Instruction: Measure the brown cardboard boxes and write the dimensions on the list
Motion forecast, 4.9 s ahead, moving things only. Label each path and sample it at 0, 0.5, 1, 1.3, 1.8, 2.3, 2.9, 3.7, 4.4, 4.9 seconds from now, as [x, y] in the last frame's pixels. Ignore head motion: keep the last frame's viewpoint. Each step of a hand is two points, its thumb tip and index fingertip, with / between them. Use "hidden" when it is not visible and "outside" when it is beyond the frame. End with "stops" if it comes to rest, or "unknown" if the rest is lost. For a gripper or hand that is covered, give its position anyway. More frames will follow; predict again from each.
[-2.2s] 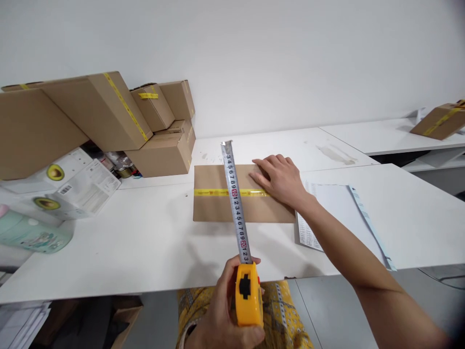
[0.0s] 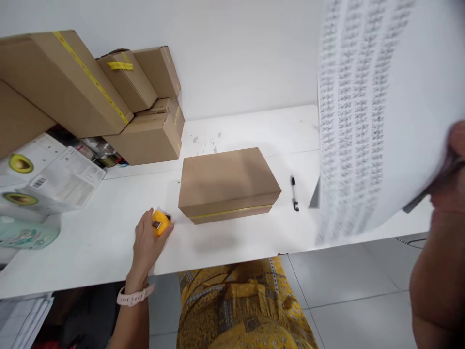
paper list with handwritten columns: hidden [245, 219] [242, 223] [245, 217] [263, 233] [267, 242] [263, 238] stops
black and clear pen: [294, 193] [294, 193] [294, 193] [297, 191] [343, 126] [254, 143] [259, 137] [251, 142] stops
left hand: [170, 223]/[152, 208] [208, 190]/[207, 160] [224, 177]/[224, 160] [225, 174]/[223, 157] [230, 180]/[227, 165] [224, 184]/[219, 159] [232, 164]/[234, 163] [229, 167]/[231, 167] stops

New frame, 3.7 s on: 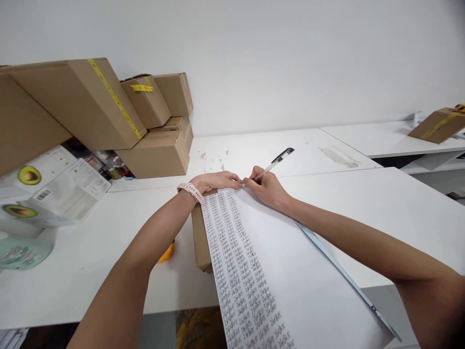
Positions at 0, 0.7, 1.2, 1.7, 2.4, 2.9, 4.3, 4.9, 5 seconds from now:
black and clear pen: [269, 168] [267, 167] [269, 167] [270, 166] [276, 162] stops

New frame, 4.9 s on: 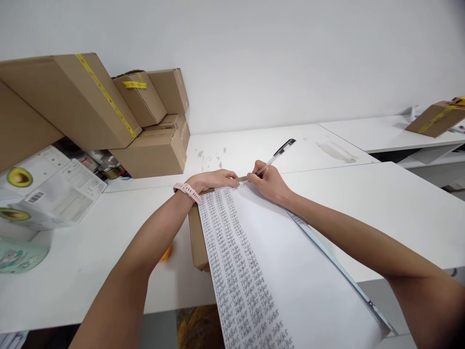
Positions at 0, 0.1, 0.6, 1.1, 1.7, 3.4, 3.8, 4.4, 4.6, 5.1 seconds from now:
yellow tape measure: [166, 253] [166, 253] [166, 253] [166, 253] [166, 253] [160, 248] [170, 289] [253, 331] [210, 290] [142, 253]
paper list with handwritten columns: [280, 271] [280, 272] [280, 272] [280, 271] [272, 268] [336, 222] [342, 223] stops
black and clear pen: [272, 160] [270, 161] [270, 160] [281, 155] [309, 213] hidden hidden hidden hidden hidden
left hand: [242, 188]/[240, 188] [242, 189]/[240, 188] [241, 189]/[241, 188] [242, 189]/[239, 188] [241, 189]/[240, 188] [173, 248]/[157, 226] [170, 300]/[151, 214] [255, 325]/[236, 221] [208, 281]/[206, 211] [141, 236]/[164, 214]
right hand: [250, 177]/[257, 178] [249, 177]/[256, 178] [250, 177]/[257, 178] [252, 169]/[261, 172] [313, 208]/[301, 203] [374, 231]/[371, 223] unknown

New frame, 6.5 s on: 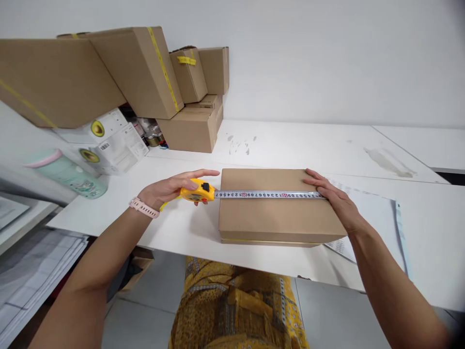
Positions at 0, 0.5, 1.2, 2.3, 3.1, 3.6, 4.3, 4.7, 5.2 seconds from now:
yellow tape measure: [198, 191] [196, 196] [190, 193] [194, 185] [190, 186] [308, 338] outside [291, 346] [210, 273]
left hand: [201, 188]/[219, 175] [197, 194]/[218, 184] [208, 192]/[215, 195] [214, 179]/[215, 188] [215, 185]/[217, 190] [315, 301]/[317, 288] [323, 303]/[326, 296] [286, 312]/[293, 288] [208, 253]/[212, 234]
right hand: [317, 186]/[303, 182] [317, 186]/[304, 183] [317, 188]/[310, 182] [317, 187]/[324, 205] [328, 176]/[334, 191] [277, 158]/[285, 168] [272, 167]/[282, 173] [319, 143]/[311, 157] [319, 232]/[316, 203]

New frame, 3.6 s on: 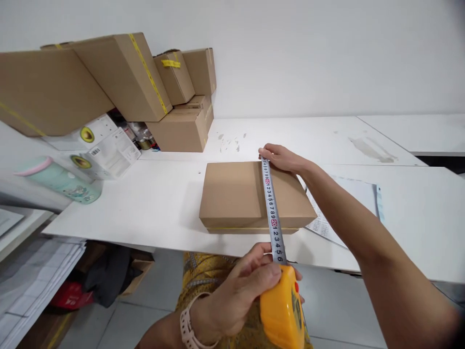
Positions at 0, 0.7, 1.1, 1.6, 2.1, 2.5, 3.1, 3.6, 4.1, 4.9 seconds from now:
brown cardboard box with yellow tape: [253, 197] [253, 197] [253, 197] [255, 196] [255, 182] [254, 177] [252, 173] [242, 191] [198, 192] [198, 192]
yellow tape measure: [282, 306] [296, 316] [257, 309] [195, 259] [214, 259] [248, 287] [254, 281] [236, 289] [243, 299] [202, 252]
left hand: [278, 268]/[288, 262] [289, 272]/[297, 268] [255, 280]/[266, 264] [193, 241]/[199, 226] [216, 233]/[226, 217] [253, 263]/[261, 254] [257, 262]/[266, 252] [237, 286]/[246, 259] [251, 305]/[252, 286] [207, 253]/[182, 212]
right hand: [258, 151]/[267, 160] [255, 160]/[265, 165] [291, 134]/[288, 148] [296, 216]/[295, 191] [293, 155]/[285, 155] [290, 152]/[273, 140] [285, 151]/[265, 146] [265, 183]/[269, 166] [335, 188]/[317, 176] [331, 230]/[335, 212]

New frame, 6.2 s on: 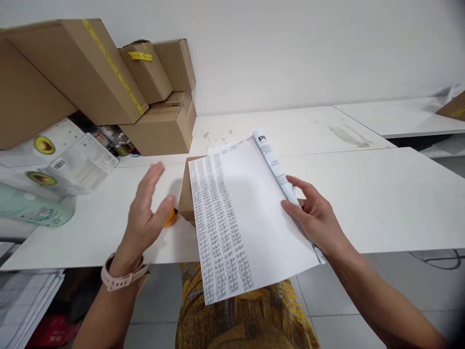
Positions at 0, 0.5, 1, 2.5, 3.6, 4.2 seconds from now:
paper list with handwritten columns: [247, 219] [245, 226] [247, 229] [250, 227] [250, 221] [249, 221]
black and clear pen: hidden [295, 192] hidden [270, 134] [263, 133] [263, 133]
left hand: [173, 193]/[166, 164] [226, 177]/[225, 158] [226, 178]/[225, 159] [238, 160]/[239, 159] stops
right hand: [281, 199]/[285, 177] [306, 179]/[306, 181] unknown

